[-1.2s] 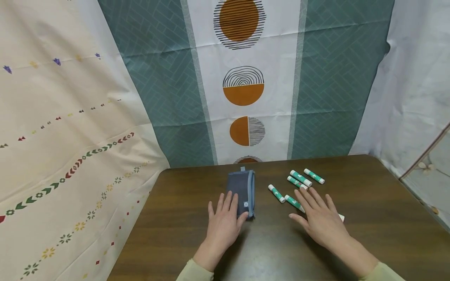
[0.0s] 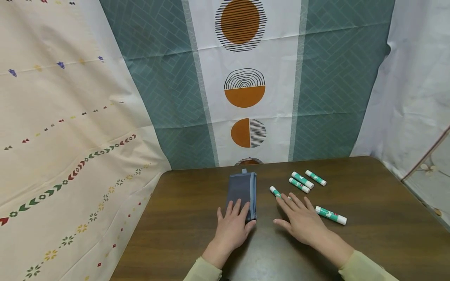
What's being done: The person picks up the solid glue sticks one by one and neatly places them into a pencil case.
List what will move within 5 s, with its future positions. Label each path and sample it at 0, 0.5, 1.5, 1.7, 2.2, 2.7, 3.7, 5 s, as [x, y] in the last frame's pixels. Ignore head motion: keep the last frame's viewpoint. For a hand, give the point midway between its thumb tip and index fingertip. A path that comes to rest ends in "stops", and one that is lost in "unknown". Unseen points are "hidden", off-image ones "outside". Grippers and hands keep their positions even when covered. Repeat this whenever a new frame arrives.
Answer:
blue mesh pencil case: [242, 196] [242, 196] [239, 196] [239, 196] [237, 196] [235, 195] stops
left hand: [250, 213] [250, 215] [245, 211] [245, 211] [241, 210] [238, 209] [238, 214] [237, 214]
right hand: [274, 209] [267, 215] [257, 227] [257, 231] [261, 226] [272, 208] [278, 202] [280, 201]

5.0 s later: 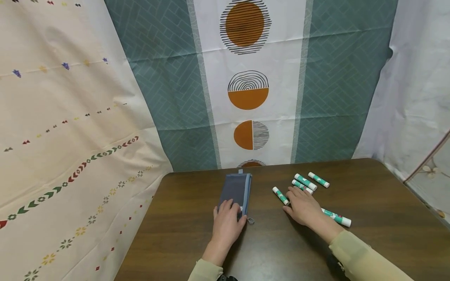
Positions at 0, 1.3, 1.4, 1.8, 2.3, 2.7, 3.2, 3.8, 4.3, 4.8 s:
green and white glue stick: [281, 196] [279, 196] [278, 196] [277, 196] [275, 195] [271, 195] [265, 195] [254, 197] [250, 200] [248, 200]
right hand: [284, 203] [286, 201] [286, 201] [285, 200] [282, 199] [278, 200] [271, 201] [261, 203] [255, 205] [253, 206]

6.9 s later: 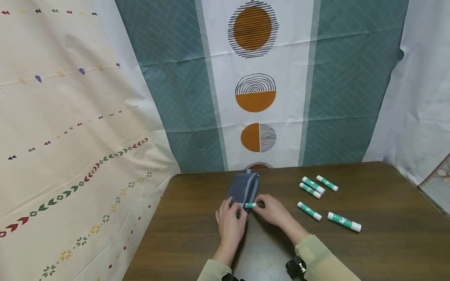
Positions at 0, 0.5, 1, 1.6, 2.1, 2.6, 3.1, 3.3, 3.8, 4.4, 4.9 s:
green and white glue stick: [247, 205] [243, 206] [241, 205] [239, 205] [238, 205] [238, 205] [238, 205] [238, 205] hidden hidden hidden
right hand: [252, 207] [249, 206] [247, 205] [245, 205] [244, 205] [244, 205] [244, 207] [244, 207] [248, 202] [264, 198] [283, 199]

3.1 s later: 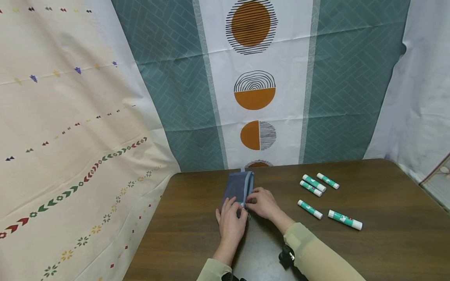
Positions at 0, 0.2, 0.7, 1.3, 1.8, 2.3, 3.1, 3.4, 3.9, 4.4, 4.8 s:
right hand: [244, 205] [244, 205] [248, 200] [264, 197] [283, 197] [299, 198] [313, 208] [316, 212] [318, 215] stops

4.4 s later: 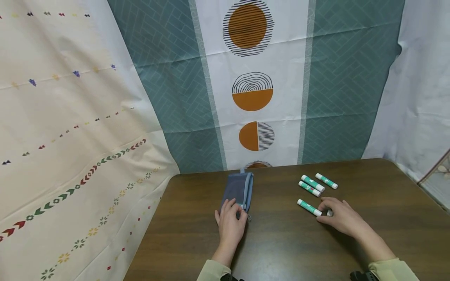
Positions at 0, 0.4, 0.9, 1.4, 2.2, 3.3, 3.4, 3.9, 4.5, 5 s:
green and white glue stick: [309, 208] [310, 207] [310, 205] [309, 203] [298, 198] [269, 195] [266, 195] [253, 196] [246, 199] [242, 200]
right hand: [317, 216] [318, 215] [318, 212] [317, 207] [306, 202] [276, 197] [272, 197] [260, 198] [253, 200] [248, 201]

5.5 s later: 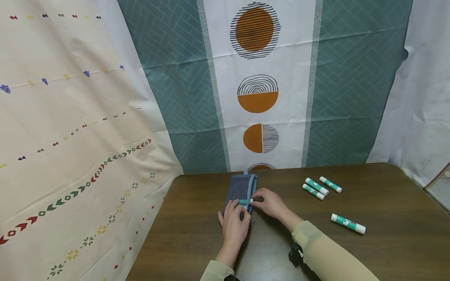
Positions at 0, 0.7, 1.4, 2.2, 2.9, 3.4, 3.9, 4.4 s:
right hand: [249, 202] [248, 203] [248, 202] [256, 199] [270, 197] [286, 198] [301, 201] [317, 206]

